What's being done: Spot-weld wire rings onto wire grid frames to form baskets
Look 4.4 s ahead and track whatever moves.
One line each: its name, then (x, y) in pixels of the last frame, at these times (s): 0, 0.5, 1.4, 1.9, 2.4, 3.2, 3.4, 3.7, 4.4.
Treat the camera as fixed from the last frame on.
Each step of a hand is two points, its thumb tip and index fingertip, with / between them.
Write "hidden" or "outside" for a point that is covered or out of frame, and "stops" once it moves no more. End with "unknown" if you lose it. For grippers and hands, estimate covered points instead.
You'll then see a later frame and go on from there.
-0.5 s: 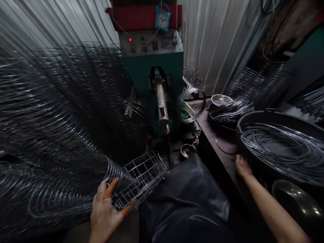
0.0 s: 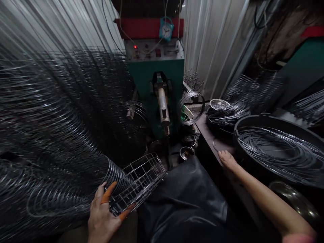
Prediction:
wire grid frame: (137, 184) (137, 166) (154, 180) (154, 179) (154, 179) (154, 180) (155, 180) (156, 180) (157, 179)
wire ring basket: (140, 181) (138, 166) (155, 177) (155, 177) (155, 177) (155, 178) (155, 178) (157, 178) (158, 176)
metal hex key: hidden (203, 158) (169, 137) (170, 136) (169, 136) (171, 138) stops
left hand: (131, 200)/(114, 183) (124, 175)/(101, 168) (131, 196)/(132, 191) (132, 195)/(133, 190) (131, 195)/(132, 190) (131, 195)/(133, 190) (132, 195)/(133, 191) (133, 193)/(134, 190) (133, 193)/(134, 189)
right hand: (222, 156)/(219, 158) (203, 163)/(202, 160) (177, 136)/(175, 137) (177, 134)/(175, 136) (176, 134)/(175, 135) (178, 138)/(176, 138) (176, 138)/(175, 138) (176, 137)/(175, 136) (176, 141)/(178, 140)

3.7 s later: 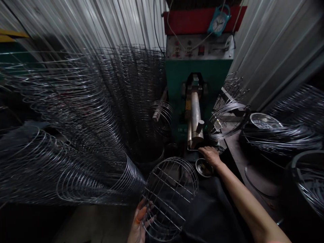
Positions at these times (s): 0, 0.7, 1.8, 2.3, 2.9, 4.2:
right hand: (200, 152)/(199, 150) (198, 155)/(200, 154) (191, 154)/(191, 153) (191, 151)/(192, 155) (193, 154)/(189, 153) (193, 151)/(193, 152)

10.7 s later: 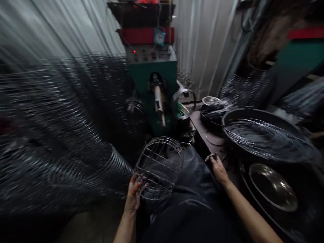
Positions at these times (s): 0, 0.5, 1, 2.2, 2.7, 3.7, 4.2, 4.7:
wire grid frame: (158, 169) (169, 164) (161, 153) (165, 139) (166, 137) (165, 136) (164, 132) (163, 129)
wire ring basket: (159, 167) (169, 162) (162, 151) (166, 137) (167, 135) (166, 135) (165, 131) (164, 127)
small metal pliers: (213, 157) (200, 157) (202, 155) (167, 140) (168, 139) (168, 134) (179, 135) (189, 148)
left hand: (140, 182)/(137, 174) (149, 177)/(143, 167) (156, 162)/(146, 144) (163, 146)/(155, 130) (165, 143)/(157, 129) (165, 137)/(158, 125) (163, 132)/(155, 121) (161, 129)/(154, 119)
right hand: (210, 158)/(209, 158) (198, 156)/(198, 155) (201, 151)/(201, 152) (164, 142)/(162, 141) (170, 140)/(165, 140) (168, 133)/(165, 134) (175, 134)/(176, 135) (186, 143)/(186, 143)

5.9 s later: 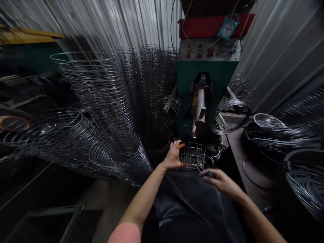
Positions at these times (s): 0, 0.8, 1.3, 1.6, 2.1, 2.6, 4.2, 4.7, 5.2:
wire grid frame: (191, 157) (193, 157) (190, 155) (190, 153) (190, 152) (191, 147) (191, 153) stops
wire ring basket: (192, 156) (194, 155) (191, 154) (191, 152) (191, 151) (192, 146) (191, 152) stops
small metal pliers: (209, 174) (197, 159) (195, 158) (194, 153) (196, 148) (208, 168) (224, 208) (223, 209) (214, 169)
left hand: (186, 167)/(183, 145) (190, 162)/(189, 142) (190, 161)/(188, 140) (189, 156)/(189, 137) (191, 150)/(189, 133) (192, 145)/(188, 129) (182, 159)/(175, 137) (181, 158)/(174, 136) (187, 134)/(185, 129)
right hand: (204, 177)/(199, 177) (193, 159)/(190, 158) (194, 158)/(191, 159) (194, 153)/(191, 154) (194, 148)/(192, 148) (203, 166)/(202, 165) (218, 206)/(216, 203) (226, 210)/(221, 203) unknown

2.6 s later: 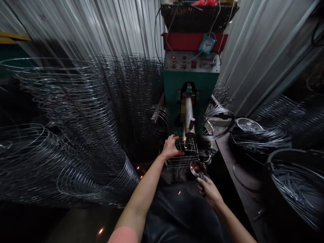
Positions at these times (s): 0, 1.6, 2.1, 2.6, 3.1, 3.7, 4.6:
wire grid frame: (182, 157) (184, 163) (183, 165) (183, 164) (183, 162) (190, 162) (183, 175)
wire ring basket: (183, 155) (183, 162) (183, 163) (183, 163) (182, 161) (181, 163) (85, 177)
small metal pliers: (201, 178) (221, 220) (220, 220) (207, 178) (196, 142) (197, 141) (189, 156)
left hand: (183, 155)/(179, 138) (174, 171)/(166, 147) (173, 170)/(164, 146) (177, 144)/(175, 137) (183, 142)/(178, 146) (180, 151)/(182, 151) (23, 159)/(40, 151)
right hand: (196, 177)/(196, 175) (215, 219)/(213, 214) (223, 220)/(217, 213) unknown

